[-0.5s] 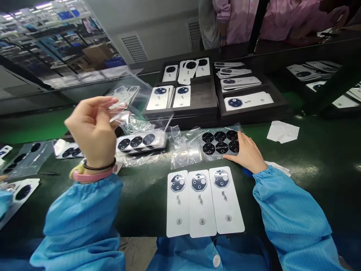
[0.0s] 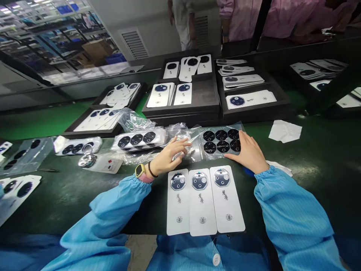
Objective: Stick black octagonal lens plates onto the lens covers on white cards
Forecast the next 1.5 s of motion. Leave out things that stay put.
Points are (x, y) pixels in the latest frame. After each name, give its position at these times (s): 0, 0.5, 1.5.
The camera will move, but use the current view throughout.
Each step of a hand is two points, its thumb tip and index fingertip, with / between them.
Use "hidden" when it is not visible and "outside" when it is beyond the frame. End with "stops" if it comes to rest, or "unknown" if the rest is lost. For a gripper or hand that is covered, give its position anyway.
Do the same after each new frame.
left hand: (183, 153)/(186, 158) (190, 145)/(192, 132) (191, 144)/(190, 129)
right hand: (220, 152)/(235, 130) (221, 152)/(234, 130) (223, 145)/(231, 129)

